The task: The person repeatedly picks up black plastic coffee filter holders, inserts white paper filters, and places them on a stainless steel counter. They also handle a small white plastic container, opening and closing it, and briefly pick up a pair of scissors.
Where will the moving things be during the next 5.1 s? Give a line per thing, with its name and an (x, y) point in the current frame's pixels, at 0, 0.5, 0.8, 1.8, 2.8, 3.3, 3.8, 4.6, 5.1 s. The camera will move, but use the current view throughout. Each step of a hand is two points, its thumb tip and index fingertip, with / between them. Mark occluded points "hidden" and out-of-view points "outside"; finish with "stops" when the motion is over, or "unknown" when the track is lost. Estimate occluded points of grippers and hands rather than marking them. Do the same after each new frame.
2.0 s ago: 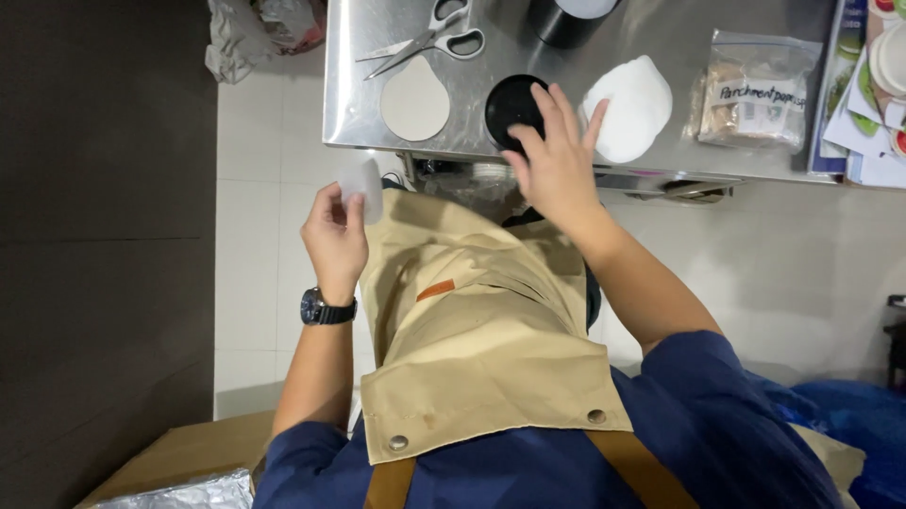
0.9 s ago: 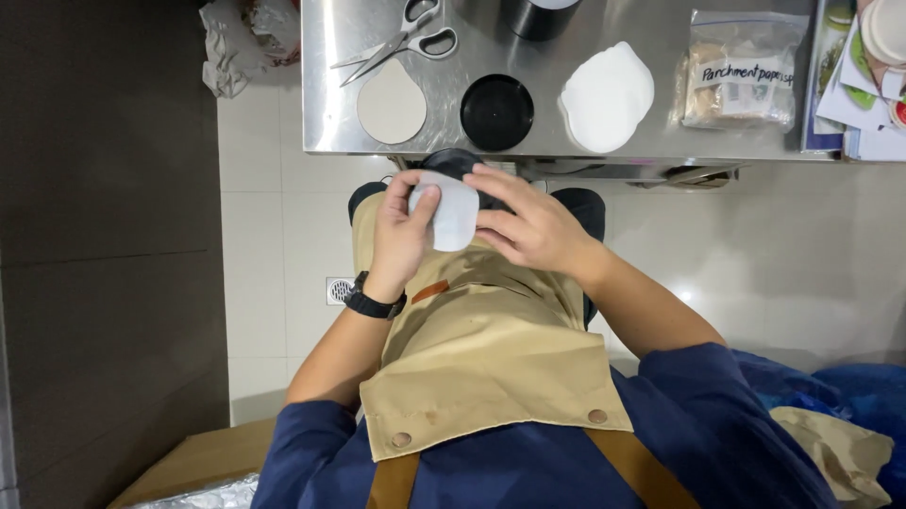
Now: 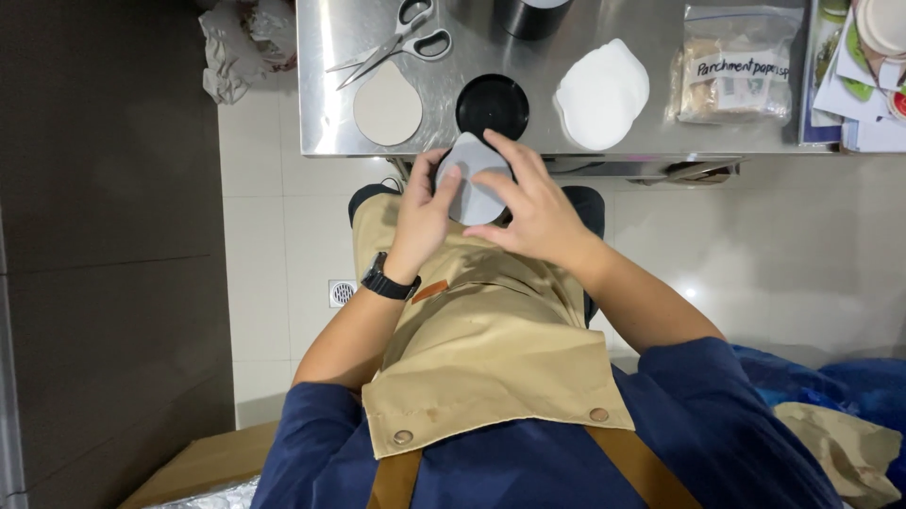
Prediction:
black round plastic lid: (471, 182) (491, 180) (505, 175) hidden (647, 5) (647, 5) (647, 5) (647, 5) hidden
black round plastic lid: (493, 107) (493, 107) (493, 107) (493, 107) (472, 158) (492, 176) (516, 183) (523, 169) (513, 176)
white teardrop parchment liner: (471, 180) (488, 175) (503, 170) hidden outside outside outside hidden hidden
white teardrop parchment liner: hidden hidden hidden hidden (609, 88) (606, 88) (609, 80) (544, 159) (512, 169)
left hand: (454, 167)/(451, 150) (491, 196)/(466, 142) (501, 192)/(478, 140) (431, 204)/(428, 188) (462, 181)/(464, 174) (479, 191)/(479, 185) (505, 194)/(504, 179) (501, 170)/(511, 160) (504, 172)/(505, 163)
right hand: (458, 230)/(474, 174) (480, 225)/(494, 161) (494, 219)/(508, 154) unknown

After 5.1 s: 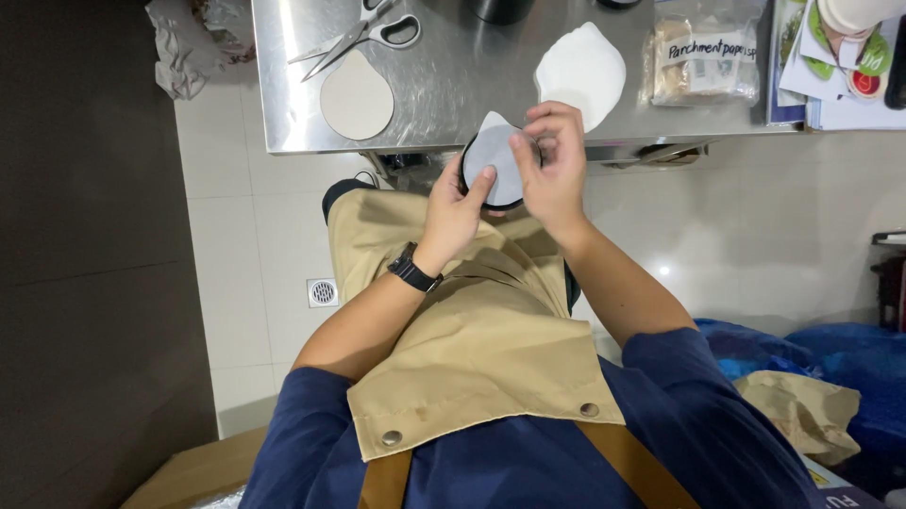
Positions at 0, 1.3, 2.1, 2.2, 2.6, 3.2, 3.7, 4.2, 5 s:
black round plastic lid: (497, 168) outside outside outside outside outside outside outside outside
white teardrop parchment liner: (497, 161) outside outside outside outside outside hidden hidden hidden
stack of white paper cups: (851, 11) (851, 11) (851, 11) (834, 1) outside outside outside outside outside
left hand: (486, 163)/(486, 154) (455, 204)/(434, 166) (444, 223)/(426, 185) (436, 222)/(416, 186) (469, 219)/(450, 179) (455, 219)/(440, 186) (416, 227)/(399, 197) (411, 225)/(393, 197) (510, 160)/(519, 164)
right hand: (513, 133)/(525, 133) outside unknown

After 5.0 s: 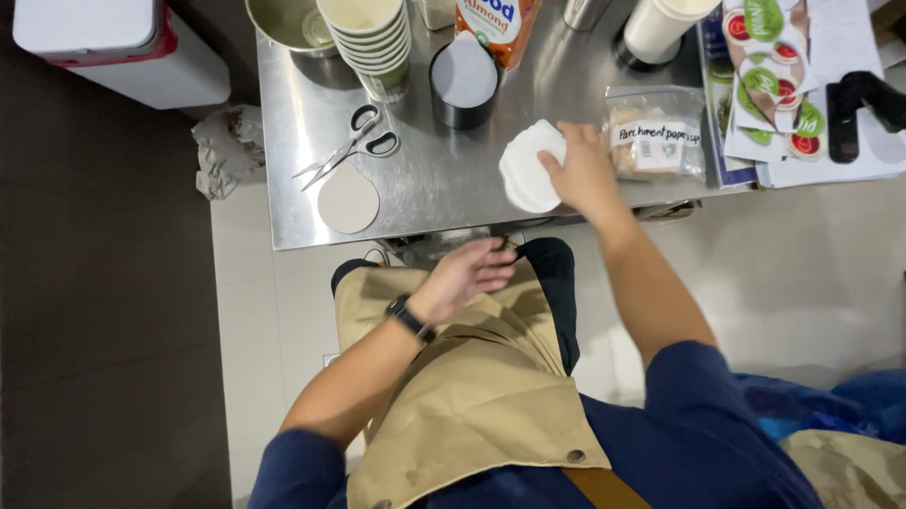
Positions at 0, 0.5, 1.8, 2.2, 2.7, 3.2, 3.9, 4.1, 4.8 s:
stack of white parchment liners: (535, 167) (520, 180) (484, 265) (455, 330) (459, 337) (458, 337) (459, 344) stops
left hand: (488, 241)/(500, 242) (509, 207)/(517, 223) (486, 274)/(476, 265) (453, 319)/(453, 277) (443, 311)/(441, 296) (449, 317)/(446, 304) (455, 321)/(451, 312) (453, 319)/(451, 314) (452, 309)/(450, 306)
right hand: (545, 154)/(561, 125) (529, 167)/(557, 137) (497, 260)/(490, 238) (469, 321)/(470, 272) (478, 332)/(471, 298) (482, 320)/(474, 290) (475, 322)/(456, 302) (474, 324)/(456, 302) (467, 329)/(458, 311)

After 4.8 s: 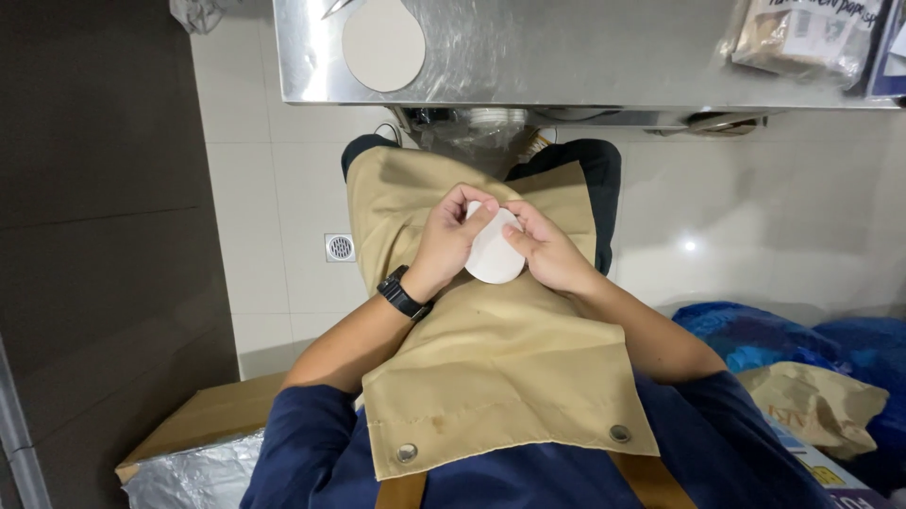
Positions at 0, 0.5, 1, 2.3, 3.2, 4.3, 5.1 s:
stack of white parchment liners: (494, 245) (497, 220) (527, 171) (522, 238) (618, 213) (660, 229) (660, 249)
beige teardrop cardboard template: (384, 44) (382, 39) (469, 121) (512, 238) hidden hidden hidden
labelled clear zip bag: (804, 31) (804, 31) (804, 31) (804, 31) (804, 31) (897, 15) (610, 281)
left hand: (496, 205)/(493, 200) (375, 44)/(341, 21) (457, 137)/(437, 111) (542, 197)/(552, 198) (783, 98)/(747, 100) outside (609, 306)/(600, 298)
right hand: (504, 228)/(494, 207) (513, 213)/(508, 210) (547, 170)/(544, 157) (522, 224)/(524, 220) (627, 218)/(615, 199) (671, 237)/(667, 213) (678, 262)/(674, 253)

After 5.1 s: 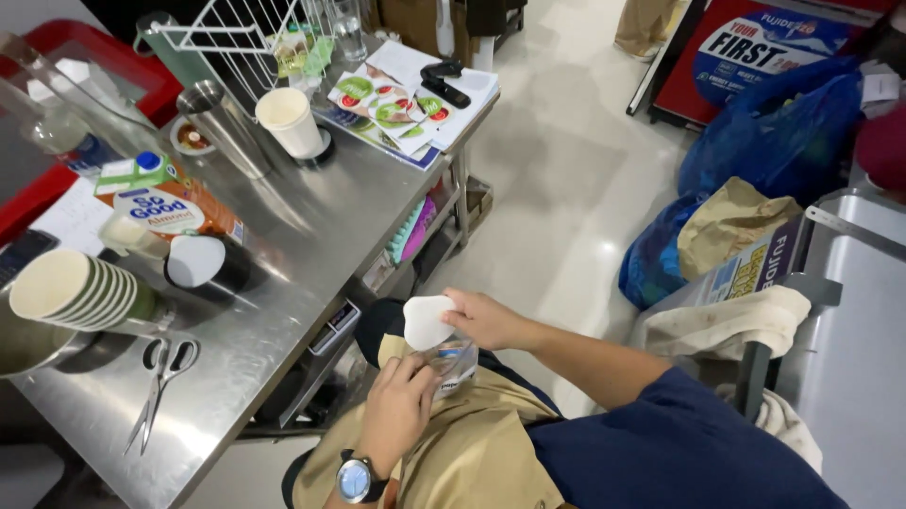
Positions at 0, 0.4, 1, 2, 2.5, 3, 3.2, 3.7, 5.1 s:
stack of white parchment liners: (429, 321) (422, 349) (413, 334) (419, 341) (419, 350) (409, 342) (410, 352) (405, 354) hidden
labelled clear zip bag: (447, 363) (440, 372) (434, 362) (430, 376) (429, 375) (428, 368) (430, 377) (422, 371) (432, 363)
left hand: (437, 380)/(431, 382) (440, 403)/(432, 381) (440, 398)/(433, 369) (439, 410)/(420, 391) (444, 399)/(424, 365) (447, 391)/(421, 369) (443, 398)/(428, 386) (441, 380)/(435, 382) (408, 360)/(410, 362)
right hand: (442, 314)/(441, 312) (436, 342)/(437, 339) (431, 328)/(434, 326) (433, 339)/(431, 330) (432, 344)/(430, 339) (423, 337)/(424, 331) (424, 349)/(426, 341) (421, 345)/(419, 340) (433, 364)/(431, 354)

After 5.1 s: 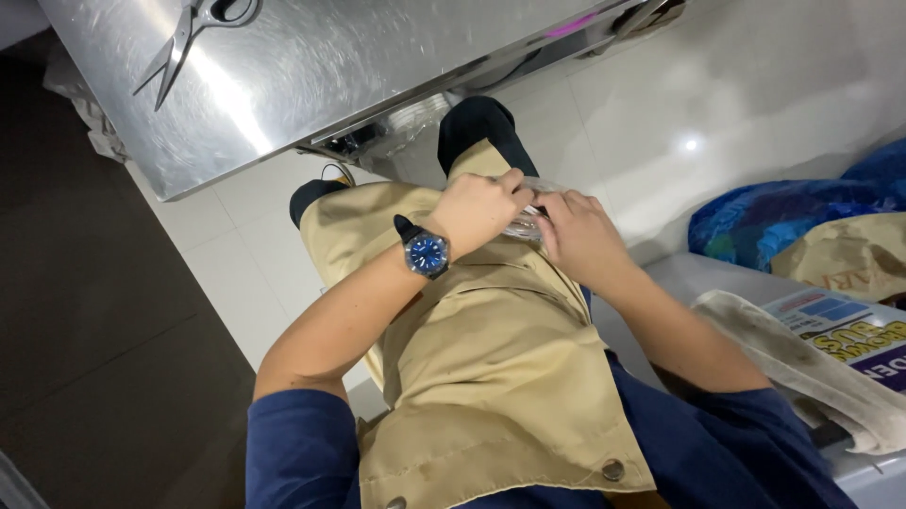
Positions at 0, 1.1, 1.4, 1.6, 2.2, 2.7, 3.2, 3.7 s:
labelled clear zip bag: (529, 211) (527, 215) (539, 257) (538, 241) (492, 101) (395, 12) (384, 11) (385, 17)
left hand: (517, 200)/(516, 202) (493, 216)/(498, 184) (545, 247)/(534, 239) (541, 240)/(526, 244) (475, 93)/(468, 101) outside outside outside
right hand: (538, 221)/(541, 207) (577, 218)/(570, 215) (560, 239)/(548, 237) (555, 235)/(555, 208) (526, 56)/(529, 53) outside outside outside

